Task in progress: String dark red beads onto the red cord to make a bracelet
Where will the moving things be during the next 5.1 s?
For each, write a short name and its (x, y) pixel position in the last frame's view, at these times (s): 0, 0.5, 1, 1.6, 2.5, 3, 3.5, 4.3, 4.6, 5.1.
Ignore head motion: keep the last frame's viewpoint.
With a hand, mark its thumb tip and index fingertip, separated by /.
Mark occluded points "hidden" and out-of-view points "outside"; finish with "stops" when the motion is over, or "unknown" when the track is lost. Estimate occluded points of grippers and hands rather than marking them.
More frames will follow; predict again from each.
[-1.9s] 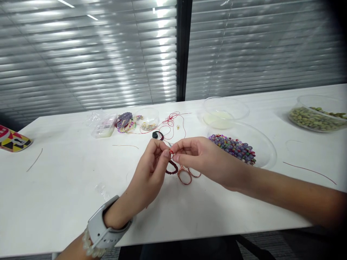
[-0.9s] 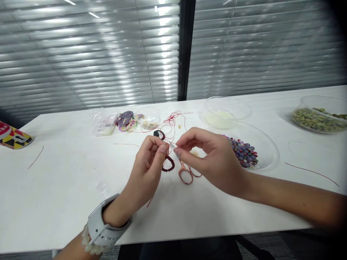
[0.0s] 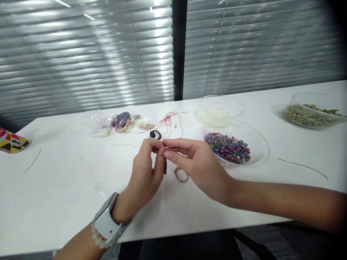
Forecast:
dark red bead bracelet: (165, 165) (165, 160) (169, 161) (175, 162) (175, 162) (174, 161) (174, 163) (170, 163) (169, 167) (167, 166)
left hand: (161, 151)/(164, 152) (160, 148)/(162, 149) (161, 149)/(162, 151) (166, 149)/(167, 154) (169, 153)/(172, 155) (170, 154)/(172, 157) (168, 154)/(170, 158) (162, 154)/(165, 157) stops
right hand: (161, 152)/(159, 142) (164, 150)/(160, 149) (170, 153)/(162, 154) (171, 150)/(166, 150) (174, 152)/(170, 153) (174, 151)/(169, 153) (174, 152)/(168, 155) (172, 160)/(168, 165) (170, 164)/(169, 163) (166, 159)/(169, 162)

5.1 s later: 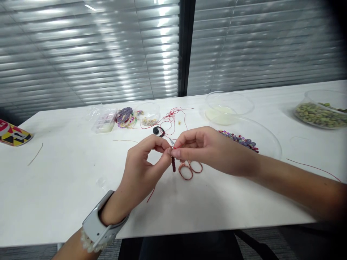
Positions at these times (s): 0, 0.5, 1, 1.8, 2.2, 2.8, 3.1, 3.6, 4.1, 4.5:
dark red bead bracelet: (173, 164) (170, 159) (170, 157) (172, 157) (173, 157) (174, 159) (175, 160) (170, 156) (174, 154) (175, 155)
left hand: (168, 150)/(171, 155) (166, 144)/(169, 148) (164, 142)/(166, 148) (168, 143)/(170, 149) (172, 146)/(177, 141) (174, 147)/(176, 148) (175, 148)/(176, 150) (170, 142)/(171, 148) stops
right hand: (172, 156)/(176, 160) (178, 140)/(176, 151) (178, 141)/(174, 151) (179, 141)/(174, 148) (178, 141)/(175, 149) (176, 145)/(171, 153) (176, 144)/(170, 152) (173, 142)/(172, 140) (172, 145)/(171, 145) (177, 144)/(173, 144)

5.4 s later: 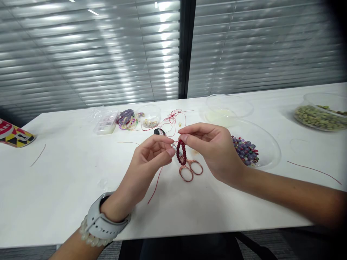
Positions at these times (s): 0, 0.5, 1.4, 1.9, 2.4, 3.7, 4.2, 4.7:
dark red bead bracelet: (182, 152) (184, 157) (184, 163) (177, 163) (176, 161) (167, 151) (178, 159) (176, 158)
left hand: (176, 149)/(175, 145) (183, 160)/(180, 146) (177, 154)/(177, 158) (175, 151)/(175, 157) (176, 152)/(177, 157) (163, 134)/(164, 135) (171, 144)/(168, 145) (173, 145)/(169, 139)
right hand: (180, 136)/(180, 134) (178, 141)/(177, 138) (177, 148)/(172, 149) (178, 151)/(177, 149) (181, 151)/(171, 156) (175, 141)/(171, 138) (175, 138)/(174, 138) (175, 142)/(168, 141)

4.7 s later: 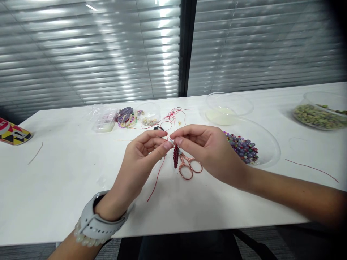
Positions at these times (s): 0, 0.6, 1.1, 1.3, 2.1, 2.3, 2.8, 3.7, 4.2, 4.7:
dark red bead bracelet: (176, 156) (173, 156) (176, 160) (181, 170) (177, 172) (176, 172) (176, 163) (163, 141) (163, 139) (168, 154)
left hand: (173, 143)/(168, 137) (173, 147)/(172, 147) (177, 153)/(176, 155) (179, 155)/(179, 159) (180, 157)/(180, 163) (180, 159)/(179, 166) (175, 150)/(172, 155) (141, 129)/(140, 134) (137, 129)/(138, 134) (159, 134)/(158, 143)
right hand: (175, 140)/(167, 139) (180, 147)/(167, 148) (182, 154)/(176, 160) (183, 158)/(180, 164) (183, 162)/(180, 172) (181, 162)/(181, 173) (177, 150)/(176, 161) (198, 130)/(196, 138) (203, 125)/(201, 133) (184, 137)/(183, 146)

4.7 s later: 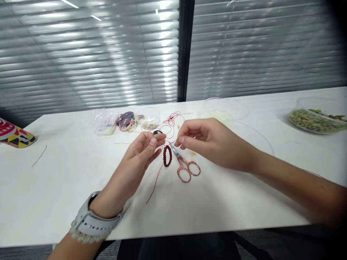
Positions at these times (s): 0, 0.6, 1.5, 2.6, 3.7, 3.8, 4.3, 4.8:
dark red bead bracelet: (167, 156) (174, 164) hidden (102, 98) (113, 121) stops
left hand: (159, 137)/(157, 146) (167, 140)/(183, 153) unknown
right hand: (181, 140)/(180, 148) (174, 141)/(170, 149) (179, 151)/(169, 146) (181, 152)/(169, 148) (182, 150)/(171, 149) (182, 151)/(171, 148) (220, 105)/(211, 100) (227, 129)/(223, 135)

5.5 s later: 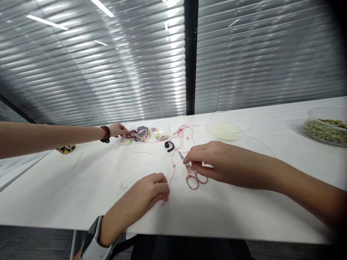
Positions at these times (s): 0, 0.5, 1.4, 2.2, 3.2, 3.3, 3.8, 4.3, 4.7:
long red cord: (179, 140) (175, 141) (177, 140) (204, 130) (205, 130) (204, 130) (203, 131) (194, 131) (186, 130)
single dark red bead: hidden hidden hidden hidden hidden hidden (227, 144) (191, 140) (188, 144)
left hand: (166, 193)/(168, 205) (164, 194)/(169, 199) (174, 186)/(176, 187) (190, 144)/(189, 144) (185, 147)/(182, 148) (184, 147)/(180, 148) (182, 139)/(182, 139) (177, 143)/(177, 140) (180, 147)/(181, 144)
right hand: (198, 166)/(198, 176) (176, 195)/(169, 186) (184, 190)/(177, 188) (224, 152)/(221, 146) (248, 160)/(246, 165) (248, 160)/(249, 165) (235, 146)/(238, 148) (192, 140)/(194, 145) (189, 144)/(186, 149)

